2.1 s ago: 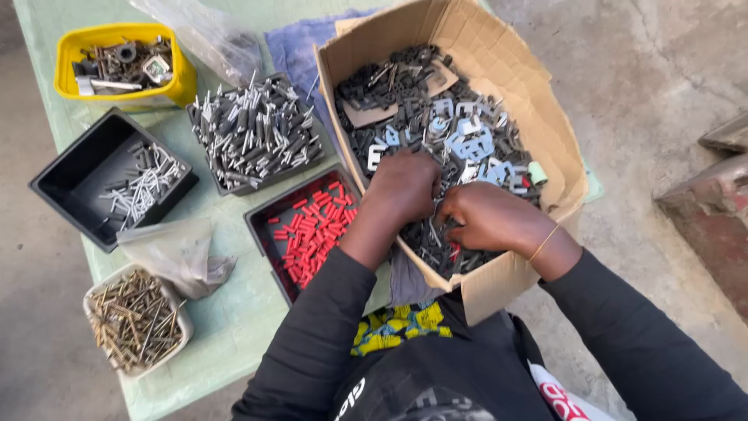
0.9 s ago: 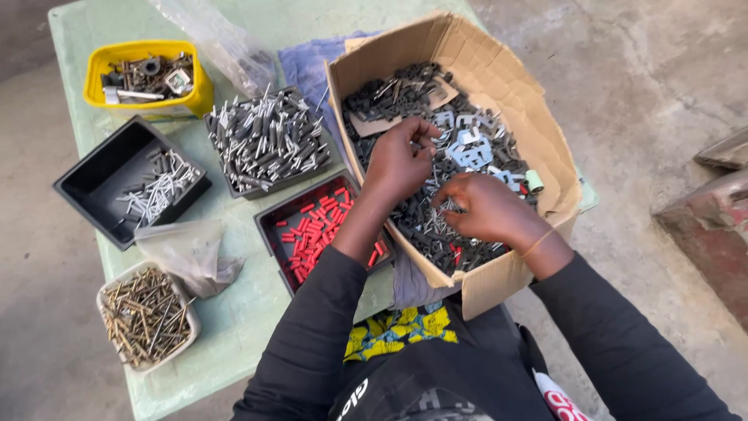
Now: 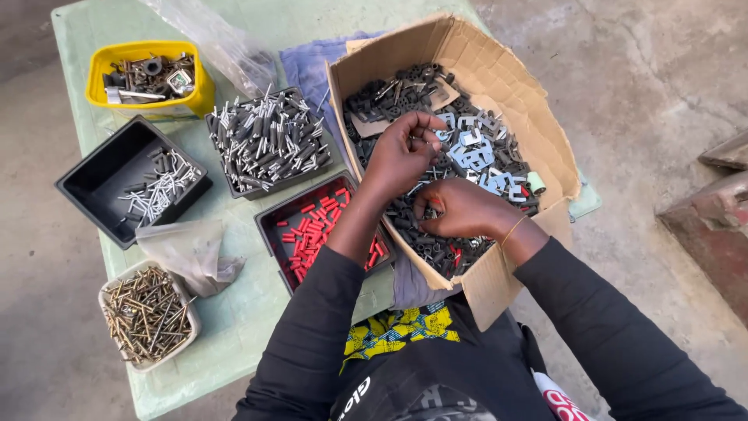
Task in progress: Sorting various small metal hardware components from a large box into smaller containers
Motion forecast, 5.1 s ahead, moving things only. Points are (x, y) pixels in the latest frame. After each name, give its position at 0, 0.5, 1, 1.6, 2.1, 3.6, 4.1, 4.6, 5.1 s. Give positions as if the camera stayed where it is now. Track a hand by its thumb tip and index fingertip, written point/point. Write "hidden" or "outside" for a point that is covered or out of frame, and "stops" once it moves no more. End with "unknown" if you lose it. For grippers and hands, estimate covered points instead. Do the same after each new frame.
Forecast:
small bunch of red wall plugs: (436, 203) (479, 160) (489, 155) (497, 157) (490, 157) (497, 157) (490, 158) (484, 158) hidden
left hand: (434, 145)/(441, 125) (440, 142)/(443, 131) (444, 139)/(443, 123) (455, 149)/(449, 110) (453, 152)/(449, 120) (454, 149)/(455, 133) (418, 149)/(440, 131) (390, 108)/(395, 94) (253, 211)/(254, 200)
right hand: (418, 229)/(423, 222) (442, 166)/(449, 156) (449, 155)/(453, 139) (457, 156)/(460, 148) (459, 156)/(459, 157) (466, 145)/(465, 149) (456, 195)/(466, 184) (486, 149)/(475, 137) (338, 260)/(297, 233)

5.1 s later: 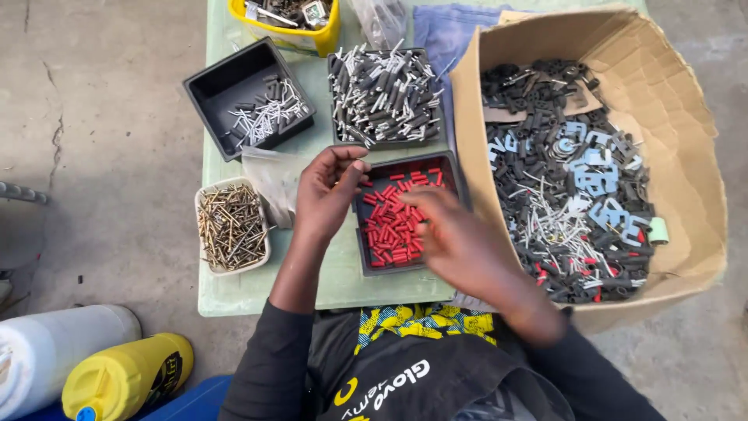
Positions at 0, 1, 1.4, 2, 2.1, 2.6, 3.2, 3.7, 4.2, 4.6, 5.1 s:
small metal screw: hidden hidden (610, 141) (607, 143) (607, 144) (607, 150) (607, 157) (610, 155) (608, 157) (612, 155) (617, 156)
left hand: (360, 163)/(364, 153) (560, 151)/(560, 141) (608, 150)/(617, 131) (597, 132)/(602, 124) (591, 129)/(598, 120) (589, 142)/(594, 129) (585, 168)/(593, 162) (597, 164)/(600, 159) stops
right hand: (430, 239)/(398, 199) (609, 124)/(608, 116) (613, 144)/(624, 130) (617, 151)/(621, 132) (592, 175)/(588, 168) (549, 180)/(561, 181) (633, 145)/(644, 139) (624, 150)/(631, 145) (625, 147)/(630, 146) (637, 144)/(639, 144) (640, 143)/(639, 145)

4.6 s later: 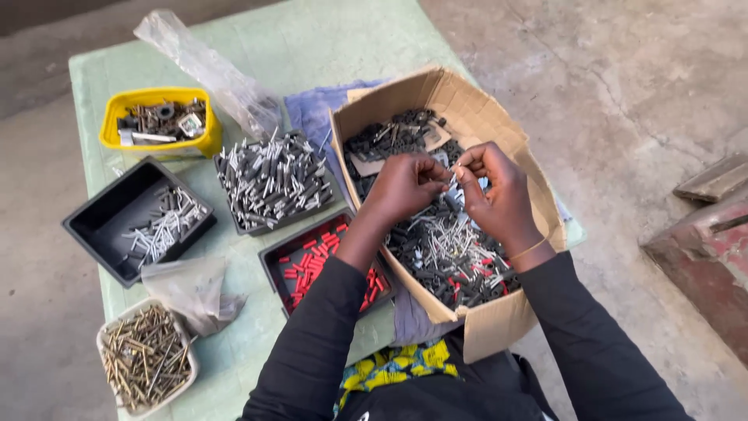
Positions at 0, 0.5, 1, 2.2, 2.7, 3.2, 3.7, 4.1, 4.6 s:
small metal screw: (452, 177) (454, 177) (459, 172) (456, 173) (452, 172) (451, 180) (444, 167) (445, 162) hidden
left hand: (446, 187)/(449, 181) (447, 186)/(451, 181) (451, 181)/(450, 173) (452, 178)/(449, 170) (451, 181)/(448, 174) (446, 188)/(444, 182) (444, 161)/(438, 155) (447, 163)/(443, 157) (432, 143)/(429, 139)
right hand: (462, 166)/(462, 165) (460, 165)/(459, 167) (474, 160)/(476, 160) (468, 159)/(468, 164) (462, 161)/(460, 166) (455, 167)/(458, 165) (445, 172)/(448, 169) (447, 171)/(444, 170) (448, 189)/(443, 189)

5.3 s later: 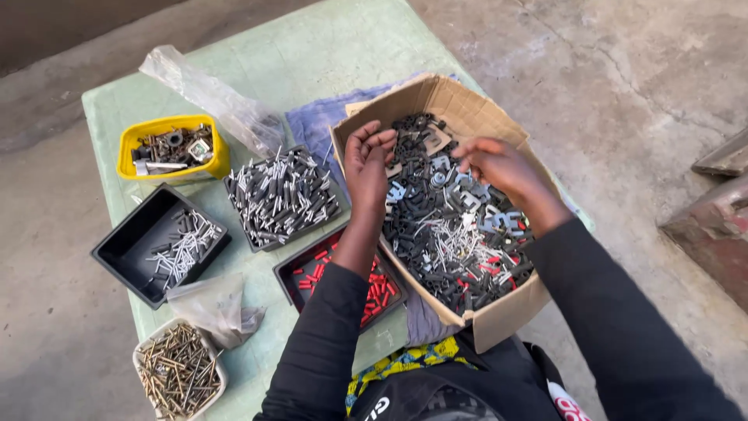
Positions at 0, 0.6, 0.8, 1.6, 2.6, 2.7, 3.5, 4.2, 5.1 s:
silver metal bracket: hidden (423, 185) (425, 193) (417, 219) stops
left hand: (380, 151)/(376, 126) (416, 188)/(401, 174) (420, 206)/(411, 183) (406, 201)/(405, 172) (421, 208)/(413, 188) (420, 212)/(414, 190) (412, 160)/(412, 157) (411, 193)/(408, 177) (410, 199)/(400, 185)
right hand: (471, 158)/(459, 154) (436, 187)/(436, 178) (442, 197)/(442, 190) (425, 181)/(423, 170) (425, 162)/(421, 163) (412, 162)/(409, 159) (431, 161)/(430, 148) (432, 166)/(425, 162) (424, 178)/(415, 172)

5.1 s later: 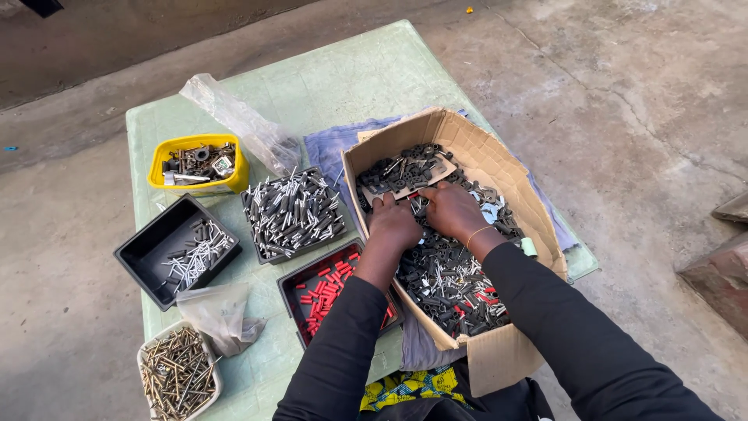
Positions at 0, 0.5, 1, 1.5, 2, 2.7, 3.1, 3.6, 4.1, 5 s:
red wall plug: hidden hidden hidden (423, 196) (420, 192) (415, 184) (421, 179) (436, 178) (438, 193) hidden
left hand: (414, 223)/(406, 209) (409, 220)/(396, 194) (409, 218)/(396, 194) (414, 190)/(418, 193) (411, 185)/(417, 191) (403, 179)/(412, 188) (414, 172)/(417, 175) (404, 172)/(407, 178) (437, 195)/(439, 197) (472, 232)/(470, 233)
right hand: (429, 204)/(421, 198) (421, 202)/(418, 194) (415, 214)/(423, 216) (427, 202)/(425, 199) (424, 195)/(424, 196) (421, 191)/(421, 181) (427, 187)/(427, 178) (445, 182)/(441, 179) (449, 187)/(447, 195) (481, 226)/(483, 243)

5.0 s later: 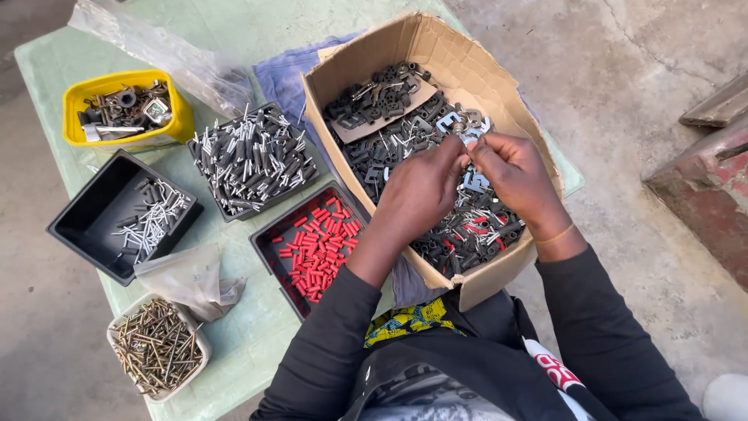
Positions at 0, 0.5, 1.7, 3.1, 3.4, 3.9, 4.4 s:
red wall plug: hidden hidden (384, 174) (398, 177) (398, 177) (405, 177) (413, 177)
red wall plug: hidden hidden hidden (485, 169) (477, 158) (408, 174) (414, 171)
left hand: (466, 159)/(462, 160) (414, 160)/(434, 165) (364, 150)/(373, 136) (389, 145)/(400, 134) (390, 145)/(402, 134) (406, 152)/(420, 146) (391, 136)/(423, 138)
right hand: (474, 151)/(477, 170) (541, 150)/(533, 134) (483, 191)/(479, 152) (489, 173)/(488, 166) (483, 161)/(475, 158) (466, 135)/(459, 132) (485, 193)/(484, 176)

